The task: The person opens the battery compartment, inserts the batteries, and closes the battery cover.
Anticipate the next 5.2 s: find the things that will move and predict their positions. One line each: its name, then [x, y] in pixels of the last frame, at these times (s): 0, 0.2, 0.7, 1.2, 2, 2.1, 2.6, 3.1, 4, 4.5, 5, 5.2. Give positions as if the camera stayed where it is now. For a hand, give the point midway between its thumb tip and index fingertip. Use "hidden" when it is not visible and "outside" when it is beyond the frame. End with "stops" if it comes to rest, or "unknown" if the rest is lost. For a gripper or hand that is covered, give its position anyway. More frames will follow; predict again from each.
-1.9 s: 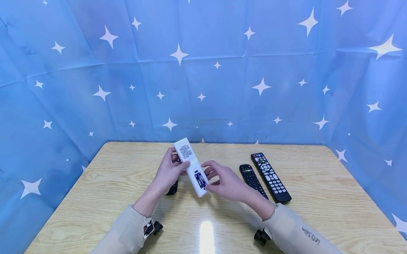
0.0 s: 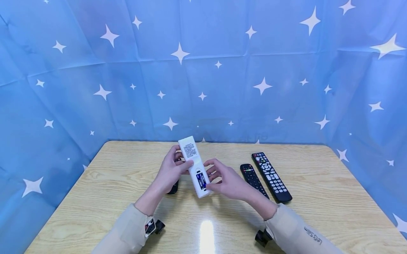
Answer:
white remote control: [195, 167] [195, 167] [194, 167] [195, 168] [195, 169] [195, 169] [197, 169] [200, 171] [203, 172] stops
white battery cover: hidden hidden hidden [228, 188] [233, 195] [232, 195] [224, 189] [214, 186] [209, 187] stops
left hand: [195, 154] [194, 154] [194, 155] [194, 156] [195, 157] [195, 156] [197, 157] [201, 158] [204, 159] stops
right hand: [209, 177] [210, 178] [221, 178] [231, 186] [234, 190] [233, 190] [226, 184] [218, 181] [215, 183] [215, 183] [215, 181] [215, 178]

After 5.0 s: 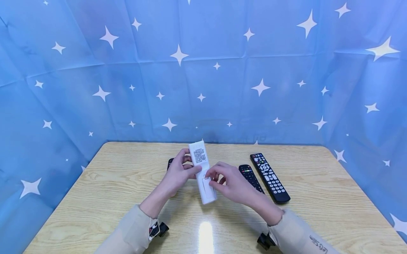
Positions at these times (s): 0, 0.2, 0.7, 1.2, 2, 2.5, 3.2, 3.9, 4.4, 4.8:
white remote control: [202, 172] [203, 172] [203, 172] [203, 173] [204, 173] [204, 172] [205, 171] [201, 171] [195, 174] [193, 176]

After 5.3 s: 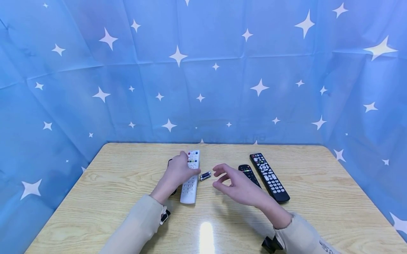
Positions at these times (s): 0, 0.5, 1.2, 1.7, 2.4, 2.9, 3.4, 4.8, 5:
rounded black remote control: [174, 191] [174, 191] [174, 191] [174, 191] [171, 180] [174, 174] [183, 169] [205, 165] [204, 165]
left hand: [198, 165] [198, 166] [198, 168] [184, 164] [179, 169] [184, 160] [192, 153] [206, 152] [205, 151]
right hand: [217, 178] [217, 179] [217, 181] [218, 182] [218, 183] [218, 184] [216, 187] [210, 177] [210, 177]

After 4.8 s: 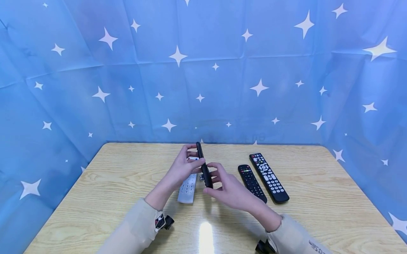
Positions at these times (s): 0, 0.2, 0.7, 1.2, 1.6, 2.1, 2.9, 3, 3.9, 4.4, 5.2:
rounded black remote control: [204, 165] [204, 165] [203, 165] [204, 166] [206, 166] [207, 166] [204, 167] [203, 167] [193, 164] [192, 163] [187, 162]
black battery cover: hidden hidden [210, 178] [211, 178] [213, 180] [214, 179] [215, 174] [215, 174] [222, 187] [223, 189] [227, 194]
left hand: [206, 152] [205, 151] [203, 150] [203, 152] [205, 153] [207, 153] [204, 152] [203, 152] [194, 150] [192, 148] [188, 147]
right hand: [209, 177] [209, 176] [209, 175] [211, 177] [212, 180] [213, 181] [215, 172] [216, 172] [223, 189] [226, 193] [219, 182]

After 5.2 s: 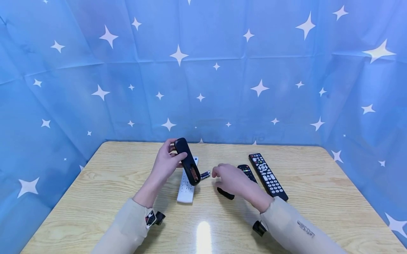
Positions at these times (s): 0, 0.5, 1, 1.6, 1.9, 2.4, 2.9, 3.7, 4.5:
right hand: [219, 182] [212, 176] [211, 177] [210, 184] [212, 185] [211, 181] [208, 177] [203, 171] [200, 173]

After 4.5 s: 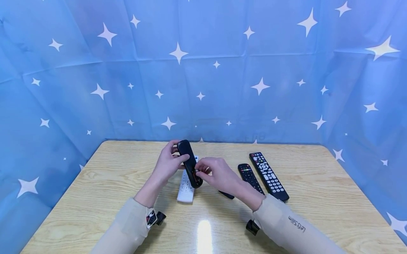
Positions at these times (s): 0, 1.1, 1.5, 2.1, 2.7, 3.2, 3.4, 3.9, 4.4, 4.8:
right hand: [200, 172] [203, 165] [203, 166] [203, 167] [202, 167] [201, 163] [201, 163] [207, 164] [212, 170] [213, 174]

